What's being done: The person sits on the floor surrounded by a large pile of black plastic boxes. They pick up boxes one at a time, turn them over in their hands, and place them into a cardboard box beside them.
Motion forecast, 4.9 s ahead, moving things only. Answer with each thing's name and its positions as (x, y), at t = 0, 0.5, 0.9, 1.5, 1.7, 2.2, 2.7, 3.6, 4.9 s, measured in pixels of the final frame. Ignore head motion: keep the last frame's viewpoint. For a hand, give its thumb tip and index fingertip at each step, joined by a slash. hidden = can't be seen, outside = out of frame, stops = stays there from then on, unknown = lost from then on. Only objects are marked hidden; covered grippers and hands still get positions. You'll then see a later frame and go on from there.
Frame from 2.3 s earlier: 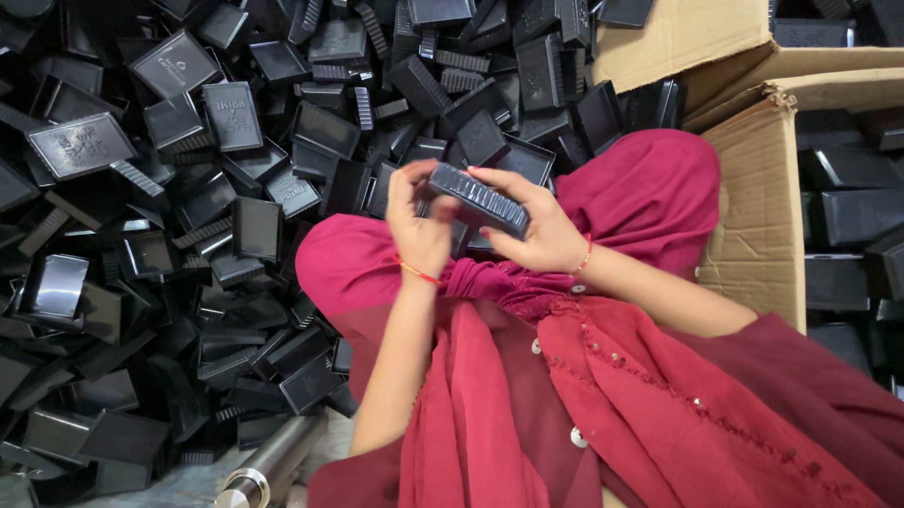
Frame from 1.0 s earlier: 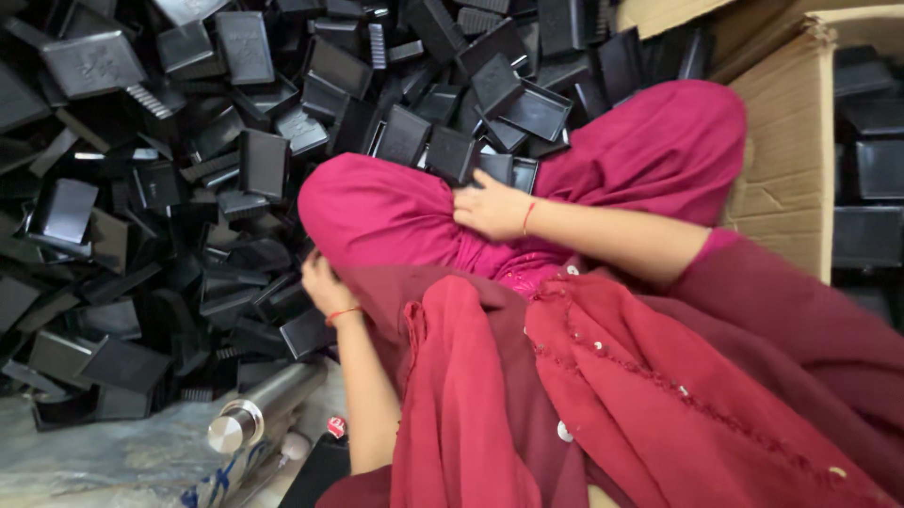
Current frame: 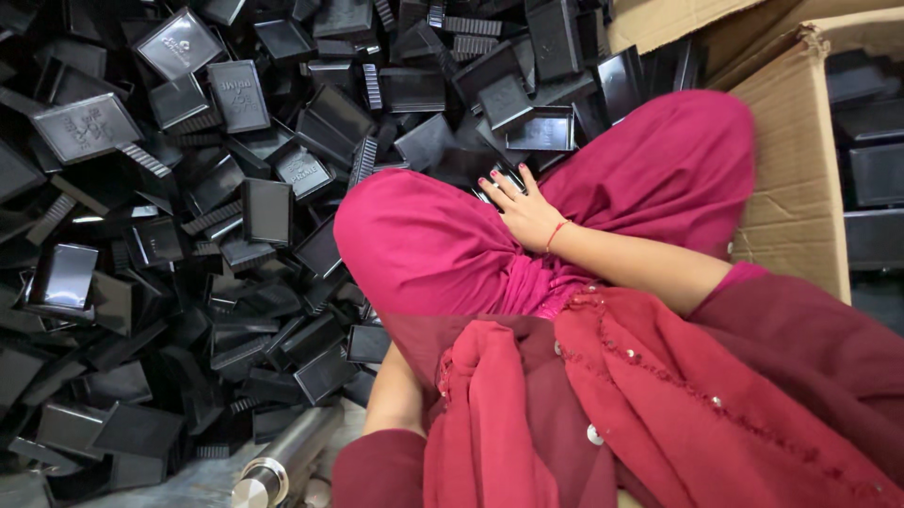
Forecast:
black ribbed plastic box: hidden hidden hidden hidden hidden hidden hidden (578, 86) (506, 117)
left hand: (442, 244)/(429, 221) (442, 246)/(430, 223) (437, 252)/(423, 226) (370, 225)/(362, 193) (331, 176)/(327, 117) (448, 75)/(444, 23) (269, 152)/(193, 178) (345, 93)/(342, 85) (491, 131)/(471, 98)
right hand: (498, 223)/(479, 202) (502, 225)/(491, 208) (502, 224)/(482, 205) (506, 222)/(488, 205) (503, 218)/(486, 203) (507, 206)/(489, 196) (540, 101)/(537, 74) (583, 122)/(609, 49) (543, 134)/(526, 100)

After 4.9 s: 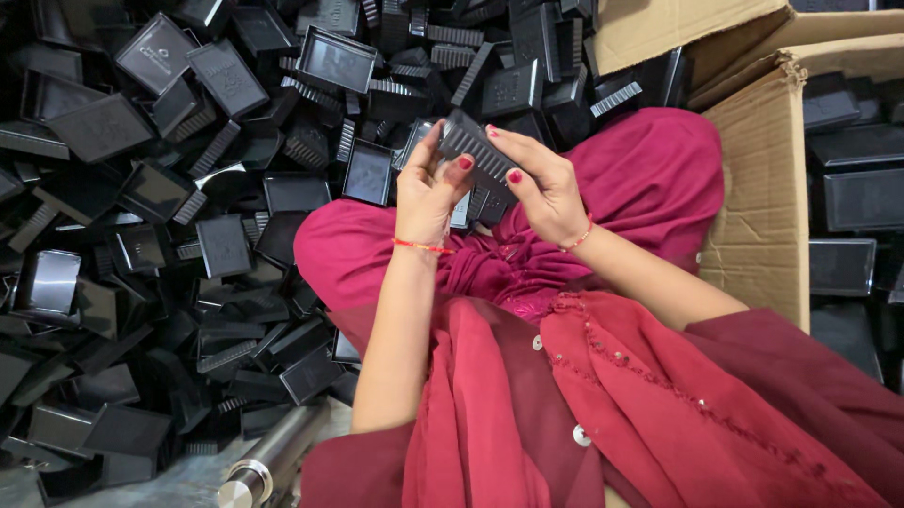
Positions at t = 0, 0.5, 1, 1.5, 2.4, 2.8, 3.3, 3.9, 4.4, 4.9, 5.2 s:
black ribbed plastic box: (476, 150) (478, 204) (841, 128) hidden hidden hidden hidden hidden hidden hidden hidden
black plastic box tray: hidden hidden (291, 202) (299, 184) (330, 205) (406, 207) (471, 210) (461, 222) (589, 205) hidden hidden
black ribbed plastic box lid: hidden hidden hidden hidden (464, 205) (465, 216) (478, 202) (465, 218) (589, 199) hidden hidden
black plastic box tray: hidden hidden hidden hidden hidden hidden hidden hidden hidden (444, 148) (422, 153)
left hand: (463, 161)/(445, 124) (477, 206)/(442, 183) (358, 179)/(341, 181) (291, 194)/(278, 205) (295, 217)/(302, 157) (391, 222)/(379, 165) (470, 212)/(447, 171) (451, 215)/(432, 190) (468, 209)/(456, 199) (453, 175)/(452, 147) (433, 181)/(419, 136)
right hand: (508, 173)/(493, 138) (502, 232)/(483, 193) (801, 186)/(809, 138) unknown

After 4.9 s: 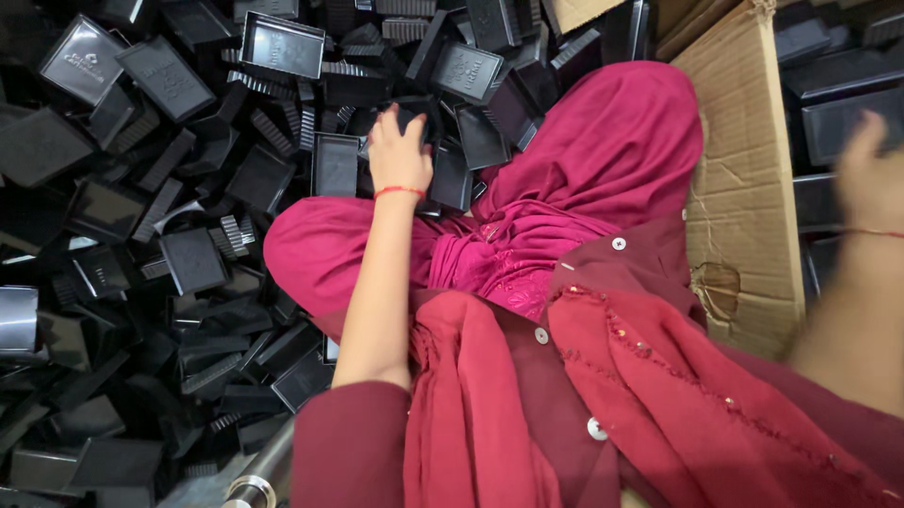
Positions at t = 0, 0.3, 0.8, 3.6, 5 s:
black plastic box tray: (412, 121) (390, 131) (420, 176) hidden hidden
left hand: (425, 150)/(421, 119) (406, 159)/(384, 112) (423, 195)/(390, 125) (371, 171)/(355, 159) (372, 95)/(349, 86)
right hand: (820, 125)/(842, 99) (530, 151)/(536, 112) (486, 141)/(463, 106) unknown

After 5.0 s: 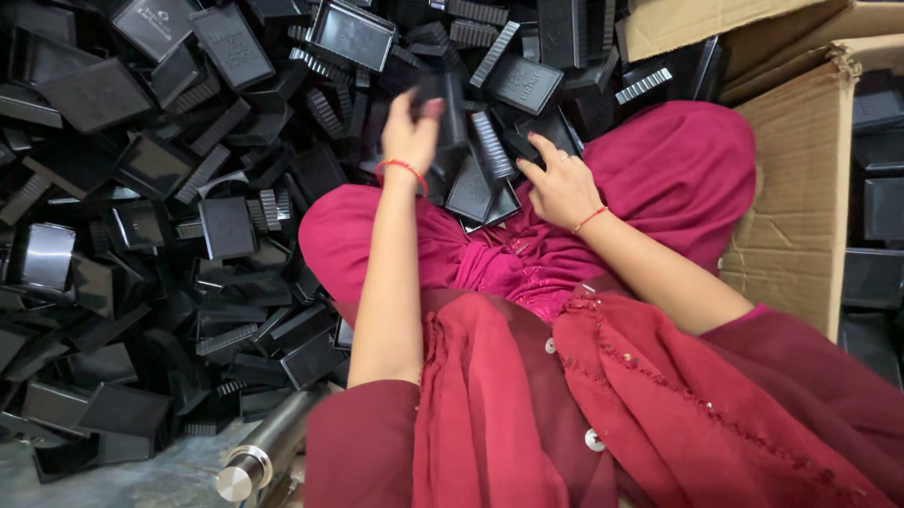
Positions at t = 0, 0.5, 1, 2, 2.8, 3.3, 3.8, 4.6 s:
black plastic box tray: hidden (258, 135) (477, 130) (498, 202) (479, 263) hidden hidden hidden
black ribbed plastic box lid: hidden hidden (547, 66) (539, 142) (479, 258) hidden hidden hidden
left hand: (428, 104)/(407, 90) (278, 158)/(261, 137) (444, 105)/(444, 74) (492, 201)/(471, 149) (430, 241)/(443, 227) (442, 178)/(437, 171) (412, 173)/(403, 173) (442, 136)/(423, 111)
right hand: (535, 188)/(521, 162) (531, 174)/(520, 151) (536, 103)/(563, 66) (547, 189)/(543, 142) (506, 289)/(490, 248) unknown

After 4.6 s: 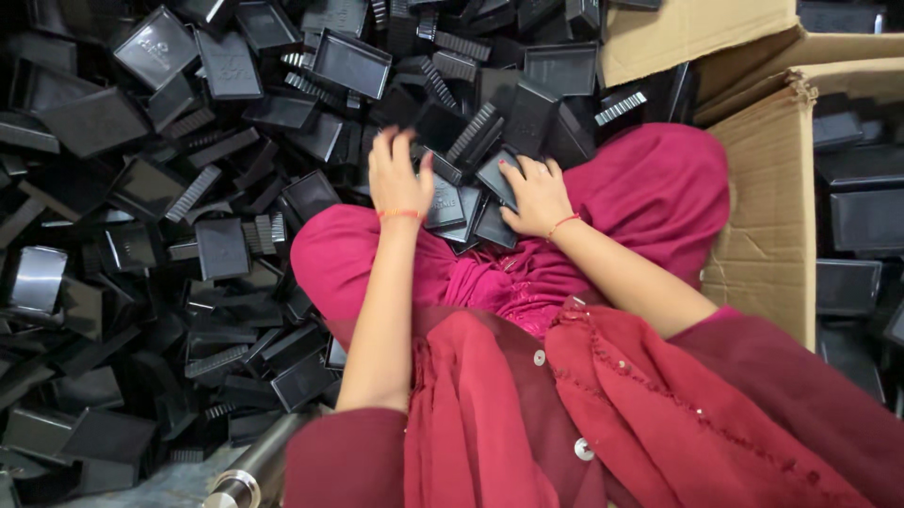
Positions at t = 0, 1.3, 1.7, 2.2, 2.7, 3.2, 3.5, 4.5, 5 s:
black plastic box tray: hidden (432, 243) (344, 240) (356, 244) (366, 237) (368, 239) (362, 186) (350, 141) (353, 133)
left hand: (430, 156)/(412, 132) (424, 252)/(431, 214) (324, 256)/(349, 212) (310, 248)/(339, 203) (320, 236)/(349, 196) (322, 235)/(352, 196) (329, 196)/(331, 149) (311, 130)/(343, 101) (321, 126)/(351, 103)
right hand: (503, 211)/(502, 164) (458, 232)/(445, 195) (463, 228)/(442, 196) (500, 120)/(477, 102) (490, 136)/(480, 113) (476, 214)/(452, 205) (501, 126)/(483, 111) unknown

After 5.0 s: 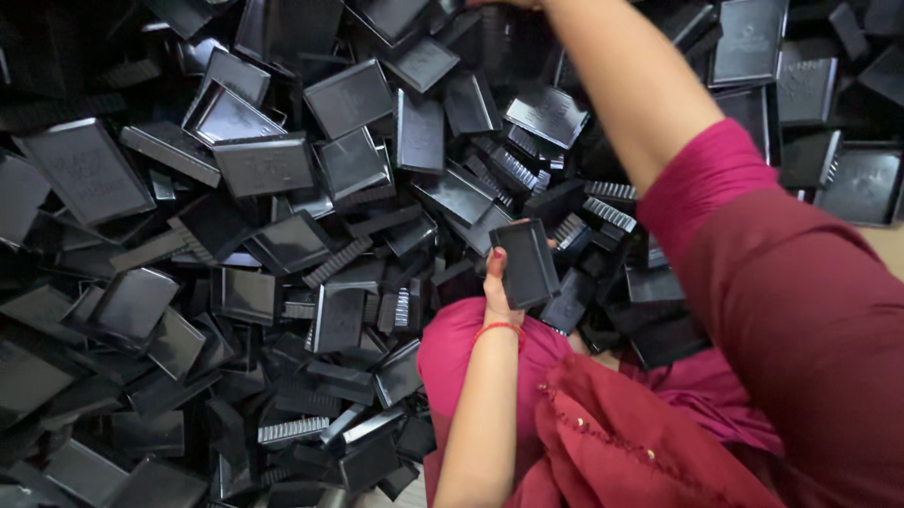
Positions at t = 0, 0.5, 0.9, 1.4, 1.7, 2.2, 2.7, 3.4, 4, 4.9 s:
black plastic box tray: (524, 262) (519, 260) (529, 274) (564, 332) (662, 411) (769, 471) (773, 493) (773, 490) hidden hidden
black ribbed plastic box lid: hidden hidden hidden (650, 294) (737, 418) (795, 458) (779, 491) (773, 490) hidden hidden
left hand: (495, 250)/(525, 223) (490, 240)/(530, 223) (506, 250)/(524, 223) (572, 313)/(546, 261) (664, 425)/(638, 330) (765, 475)/(725, 368) outside/(738, 418) (727, 461)/(718, 423) (664, 404)/(660, 388) (642, 395)/(627, 348)

